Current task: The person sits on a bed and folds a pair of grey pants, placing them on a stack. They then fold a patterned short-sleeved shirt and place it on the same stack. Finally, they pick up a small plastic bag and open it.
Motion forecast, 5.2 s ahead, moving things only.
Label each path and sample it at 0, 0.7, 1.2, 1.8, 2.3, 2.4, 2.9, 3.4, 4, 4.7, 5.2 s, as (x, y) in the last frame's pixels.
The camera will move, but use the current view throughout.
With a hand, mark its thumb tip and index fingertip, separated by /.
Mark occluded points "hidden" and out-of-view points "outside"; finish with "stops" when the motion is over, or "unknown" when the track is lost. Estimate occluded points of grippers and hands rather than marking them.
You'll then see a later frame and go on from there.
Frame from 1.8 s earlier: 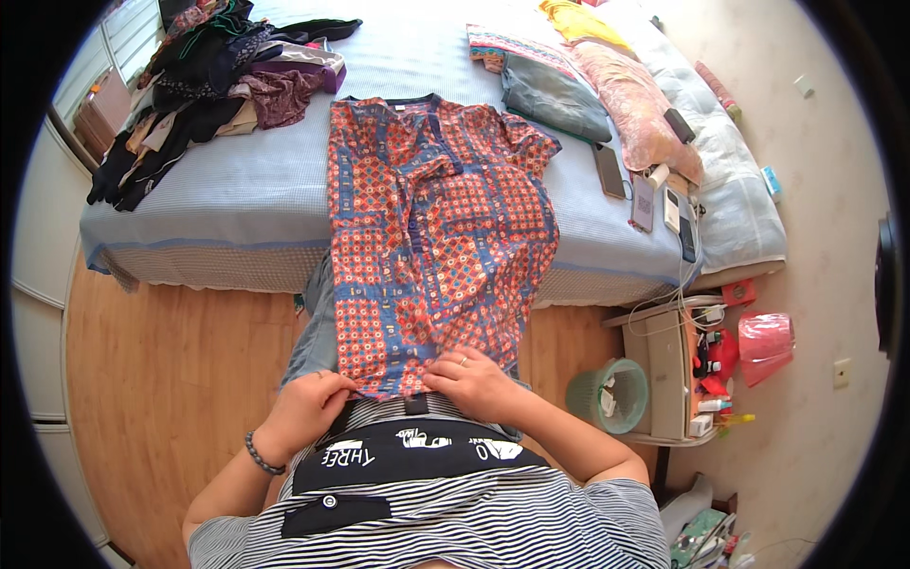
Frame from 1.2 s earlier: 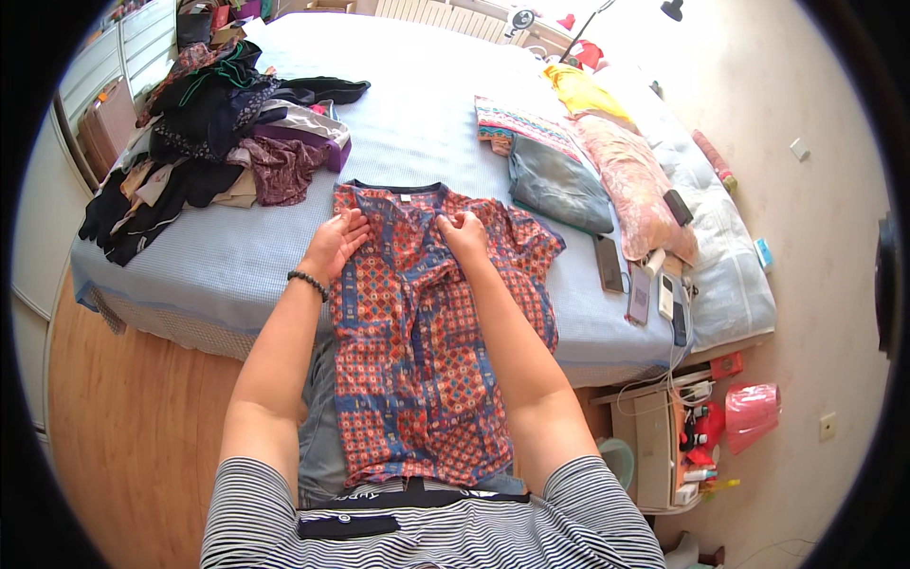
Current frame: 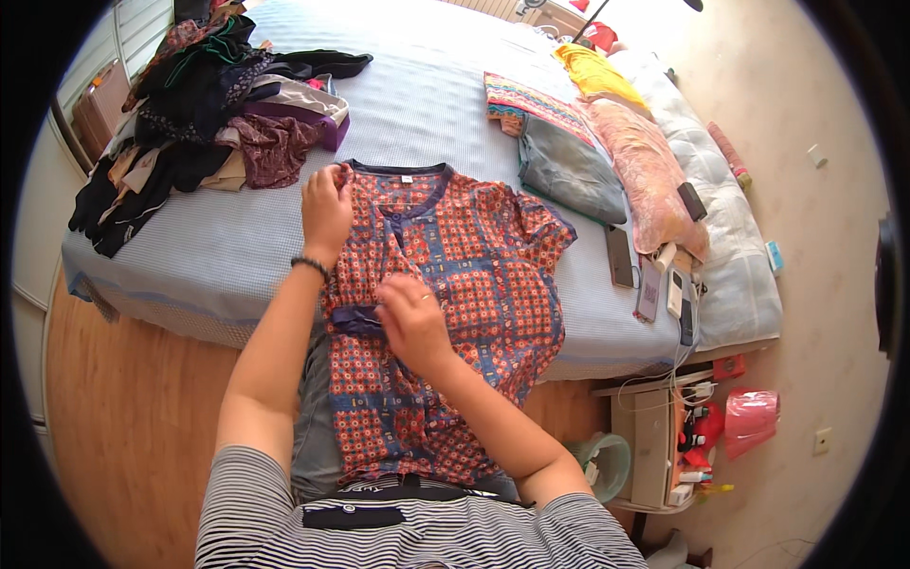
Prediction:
red and blue patterned shirt: (434, 313) (426, 316) (428, 314) (427, 330) (419, 331) (415, 329) (396, 321) (409, 327) (391, 324) (408, 321) (405, 320)
left hand: (349, 185)/(337, 170) (387, 259)/(367, 223) (394, 210)/(433, 231) (445, 230)/(440, 230) (406, 173)/(406, 171) (385, 185)/(384, 184) (333, 205)/(334, 198) (451, 194)/(432, 185) (347, 225)/(320, 224) (416, 305)/(436, 282) (398, 320)/(403, 306)
right hand: (380, 312)/(383, 290) (509, 253)/(523, 241) (467, 241)/(480, 222) (514, 399)/(508, 389) (475, 476)/(475, 458) (448, 493)/(440, 470) (457, 406)/(454, 388) (442, 303)/(470, 270) (448, 269)/(455, 246) (456, 199)/(445, 206) (445, 198)/(445, 184)

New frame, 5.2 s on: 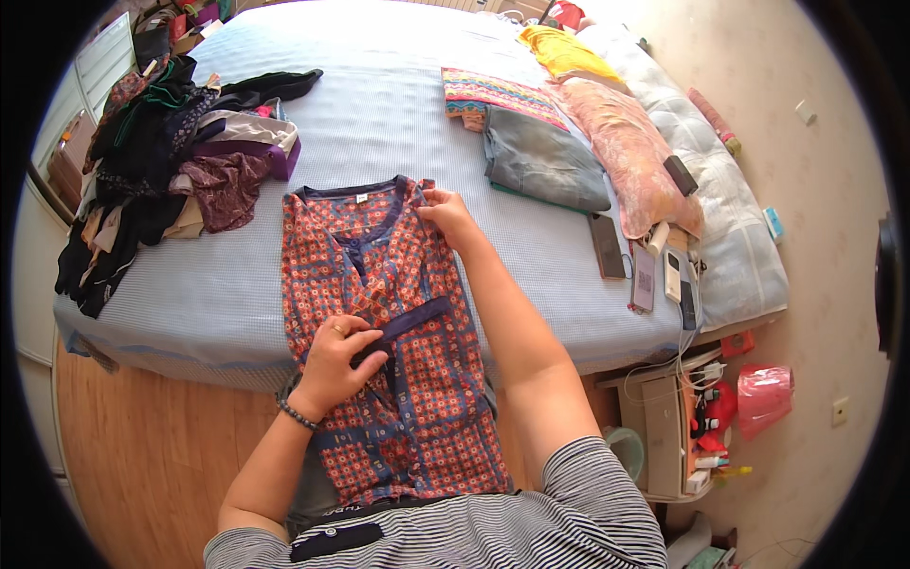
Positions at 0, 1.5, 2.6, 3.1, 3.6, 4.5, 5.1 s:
red and blue patterned shirt: (391, 341) (392, 357) (389, 386) (428, 408) (418, 402) (418, 402) (392, 393)
small purple thread snips: hidden hidden hidden hidden (677, 451) (680, 453) (495, 464)
left hand: (375, 352)/(378, 337) (392, 392)/(376, 379) (338, 506)/(354, 506) (333, 523)/(333, 516) (302, 449)/(306, 443) (287, 451)/(291, 457) (380, 530)/(398, 514)
right hand: (418, 210)/(417, 195) (453, 511)/(453, 478) (503, 484)/(485, 481) (553, 464)/(555, 451) (674, 448)/(687, 446) (679, 450)/(688, 448) (481, 475)/(467, 470)

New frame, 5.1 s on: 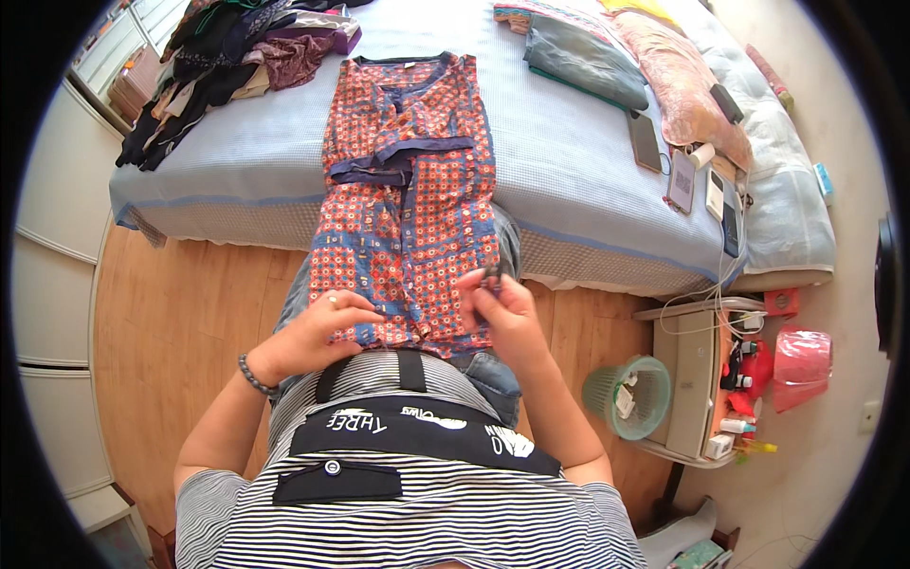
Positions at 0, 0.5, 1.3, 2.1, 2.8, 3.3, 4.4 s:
small purple thread snips: (492, 279) (406, 306) (388, 312) (392, 320) (400, 316) (401, 329) (374, 332)
left hand: (357, 345)/(380, 323) (368, 331)/(369, 322) (366, 298)/(364, 303) (371, 301)/(370, 310) (365, 296)/(364, 304) (358, 357)/(346, 346) (345, 321)/(344, 296)
right hand: (476, 289)/(462, 281) (412, 311)/(404, 298) (378, 320)/(387, 309) (382, 330)/(392, 317) (390, 327)/(400, 316) (386, 344)/(386, 318) (363, 339)/(369, 326)

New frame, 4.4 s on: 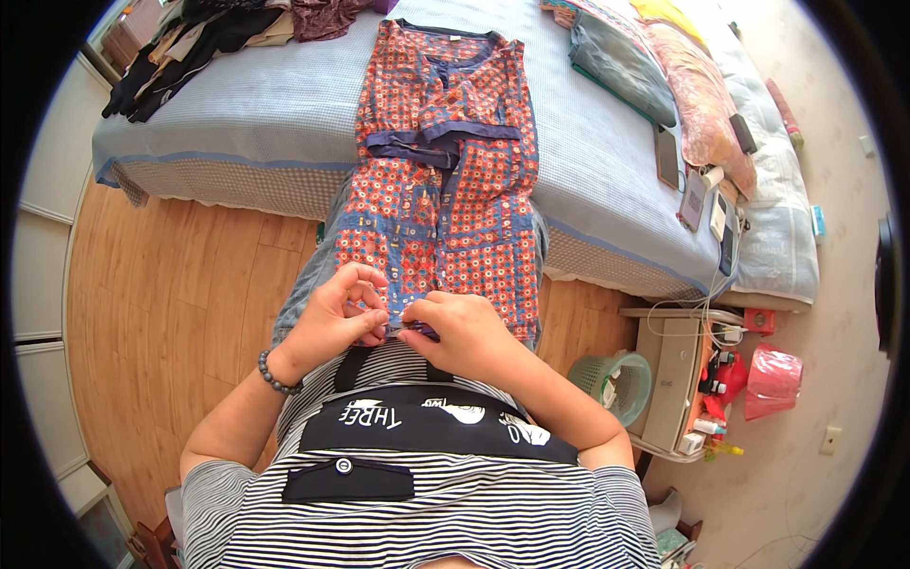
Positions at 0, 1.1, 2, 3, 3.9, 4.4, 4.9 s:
small purple thread snips: (418, 329) (454, 318) hidden (534, 325) (443, 331) (437, 330) (432, 333)
left hand: (385, 314)/(383, 286) (424, 313)/(426, 265) (326, 248)/(330, 228) (319, 300)/(314, 286) (406, 333)/(407, 329) (406, 326)/(410, 322) (405, 331)/(413, 308)
right hand: (406, 336)/(412, 321) (428, 310)/(429, 307) (667, 393)/(657, 400) (511, 322)/(522, 320) (433, 343)/(434, 315) (431, 340)/(440, 321) (425, 341)/(436, 326)

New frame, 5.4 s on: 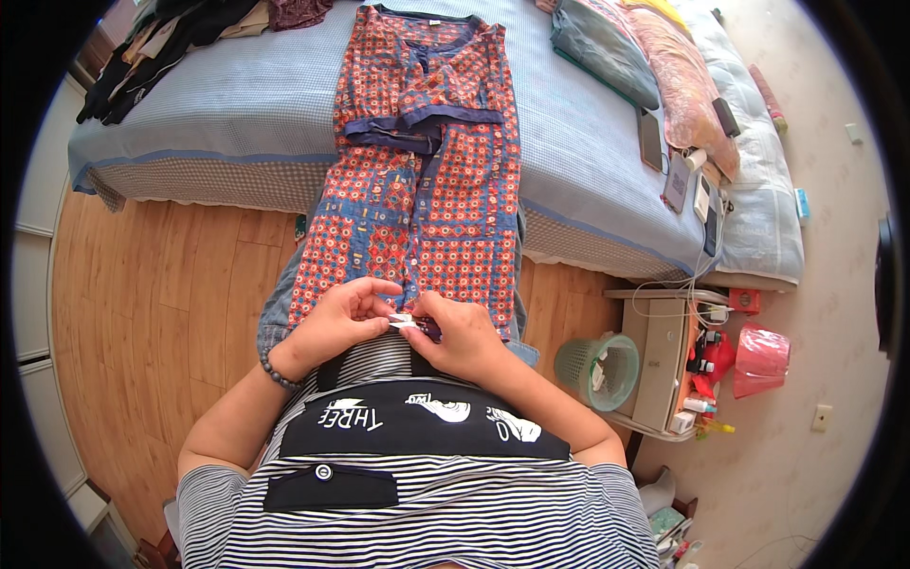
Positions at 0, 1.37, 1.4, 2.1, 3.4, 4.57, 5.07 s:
small purple thread snips: (417, 324) (429, 321) (429, 321) (493, 295) (427, 327) (459, 317) (471, 319)
left hand: (389, 324)/(400, 293) (389, 327)/(408, 302) (390, 328)/(408, 302) (390, 304)/(389, 309) (397, 324)/(394, 322) (394, 325)/(396, 320) (392, 345)/(395, 328)
right hand: (406, 330)/(423, 314) (416, 323)/(431, 314) (417, 324)/(431, 314) (477, 293)/(494, 292) (414, 334)/(431, 318) (438, 313)/(453, 305) (456, 323)/(473, 309)

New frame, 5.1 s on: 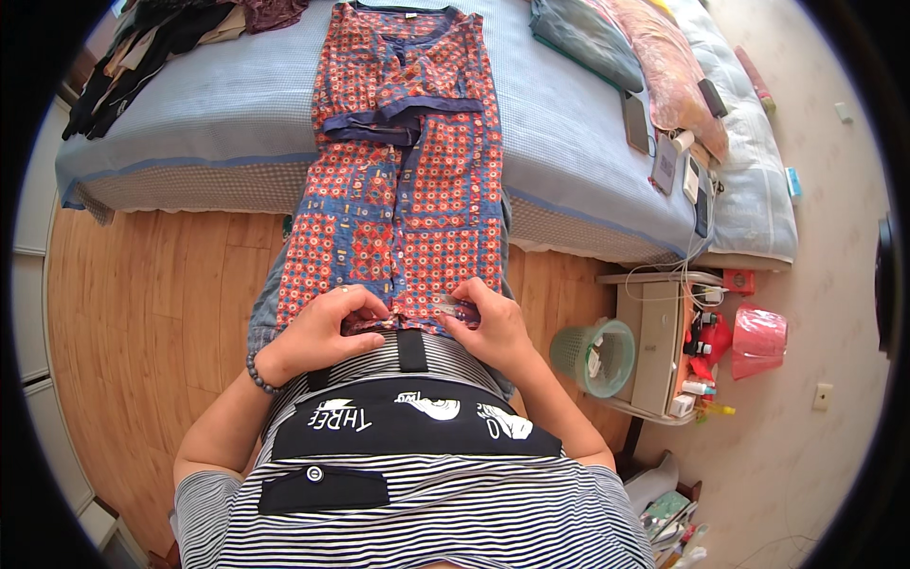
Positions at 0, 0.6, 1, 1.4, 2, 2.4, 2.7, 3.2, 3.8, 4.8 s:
red and blue patterned shirt: (404, 164) (406, 164) (405, 166) (405, 165) (407, 166) (415, 171) (417, 177) (410, 172) (408, 172) (400, 163)
small purple thread snips: (459, 310) (420, 325) (468, 307) (482, 307) (413, 307) (605, 359) (664, 373) hidden hidden hidden
left hand: (380, 341)/(382, 323) (390, 341)/(385, 322) (383, 343)/(377, 334) (379, 333)/(375, 318) (389, 319)/(392, 309) (376, 317)/(378, 312) (369, 314)/(373, 309) (340, 308)/(346, 276) (293, 285)/(285, 282) (316, 341)/(317, 319)
right hand: (444, 315)/(460, 300) (406, 332)/(406, 314) (444, 307)/(450, 305) (463, 303)/(470, 306) (415, 308)/(413, 295) (635, 313)/(633, 315) (653, 365)/(653, 369) (603, 315)/(601, 317) (507, 294)/(515, 298) (427, 319)/(423, 302)

